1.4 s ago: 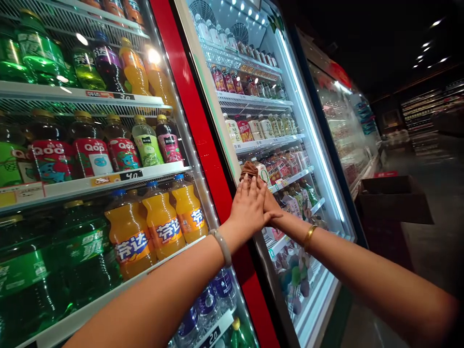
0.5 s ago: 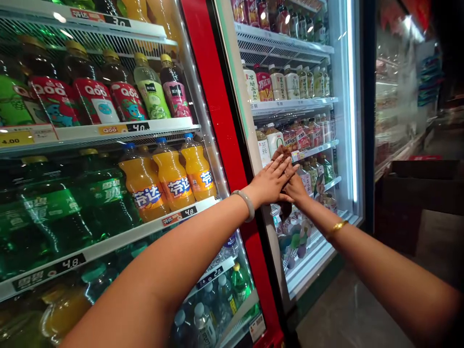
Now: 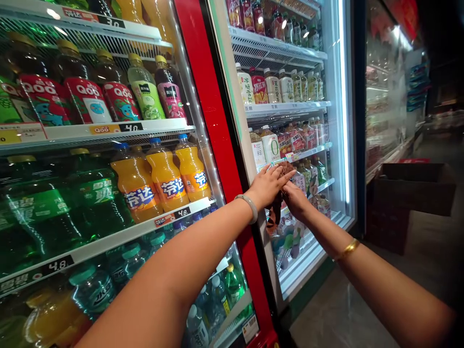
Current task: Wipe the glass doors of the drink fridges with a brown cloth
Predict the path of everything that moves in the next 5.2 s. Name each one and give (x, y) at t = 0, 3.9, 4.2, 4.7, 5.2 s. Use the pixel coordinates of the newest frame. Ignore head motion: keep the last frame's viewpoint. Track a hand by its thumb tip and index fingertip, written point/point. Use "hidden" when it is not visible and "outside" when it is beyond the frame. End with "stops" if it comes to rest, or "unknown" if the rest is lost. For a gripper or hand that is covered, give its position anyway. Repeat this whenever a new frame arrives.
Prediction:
brown cloth: (277, 198) outside outside outside outside
left hand: (279, 189)/(294, 171) outside outside outside outside
right hand: (277, 187)/(271, 184) outside outside outside outside

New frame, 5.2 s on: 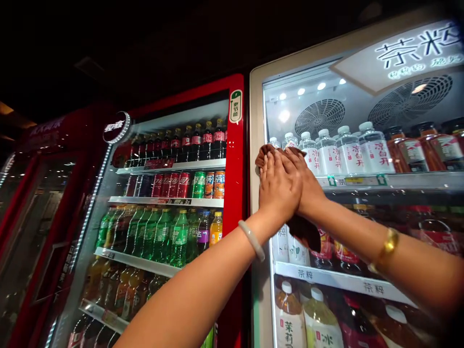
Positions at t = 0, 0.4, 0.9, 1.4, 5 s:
brown cloth: (289, 179) (332, 173) (352, 161) (366, 158) hidden
left hand: (295, 176)/(276, 155) (344, 166)/(319, 144) (352, 160)/(332, 139) (362, 167)/(339, 145) unknown
right hand: (273, 182)/(268, 159) (316, 170)/(311, 146) (341, 164)/(331, 150) (359, 172)/(352, 154) unknown

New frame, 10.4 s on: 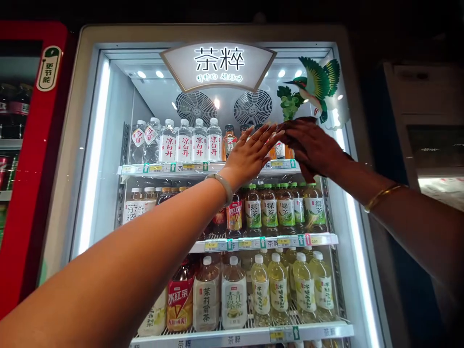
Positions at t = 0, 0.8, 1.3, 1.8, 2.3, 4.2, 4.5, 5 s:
brown cloth: (306, 143) (348, 160) (355, 168) (361, 184) (369, 200) (312, 198) (289, 179) (290, 185)
left hand: (268, 156)/(280, 135) (336, 157)/(335, 135) (336, 164)/(337, 141) (339, 187)/(338, 164) (335, 200)/(337, 179) (310, 201)/(323, 186) (295, 191)/(298, 183) (306, 203)/(301, 188)
right hand: (293, 153)/(286, 136) (331, 163)/(323, 149) (343, 171)/(335, 158) (350, 193)/(343, 179) (359, 202)/(354, 185) unknown

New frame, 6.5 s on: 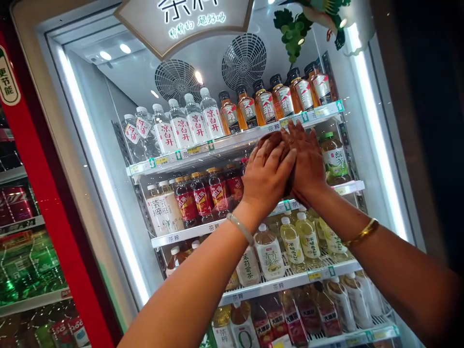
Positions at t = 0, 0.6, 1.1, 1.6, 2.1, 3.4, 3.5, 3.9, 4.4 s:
brown cloth: (277, 155) (274, 161) (270, 165) (259, 156) (210, 162) (174, 170) (210, 186) (204, 179) (174, 196)
left hand: (284, 167)/(291, 150) (282, 179)/(284, 172) (279, 181)/(281, 174) (270, 174)/(271, 168) (223, 173)/(225, 163) (190, 182)/(186, 173) (206, 199)/(207, 192) (205, 197)/(207, 191) (174, 209)/(174, 203)
right hand: (285, 149)/(276, 128) (285, 150)/(277, 128) (285, 151)/(279, 131) (282, 153)/(280, 131) (236, 162)/(231, 139) (230, 168)/(227, 145) (230, 168)/(227, 145) (218, 173)/(214, 153) (190, 192)/(176, 172)

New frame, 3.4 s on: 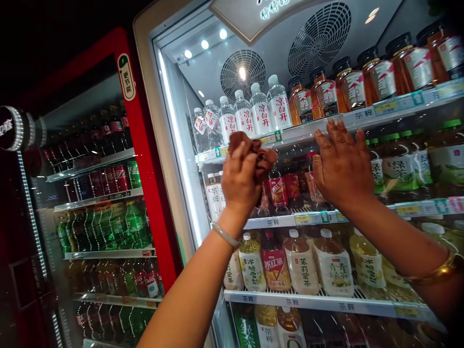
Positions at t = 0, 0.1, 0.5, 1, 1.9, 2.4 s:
brown cloth: (252, 157) (290, 176) (282, 168) (249, 183) (204, 190) (204, 204)
left hand: (267, 170)/(265, 160) (282, 189)/(286, 182) (282, 187)/(285, 181) (246, 196)/(250, 190) (213, 205)/(215, 196) (214, 223)/(214, 213)
right hand: (312, 158)/(313, 132) (313, 158)/(312, 132) (297, 163)/(292, 141) (262, 180)/(250, 159) stops

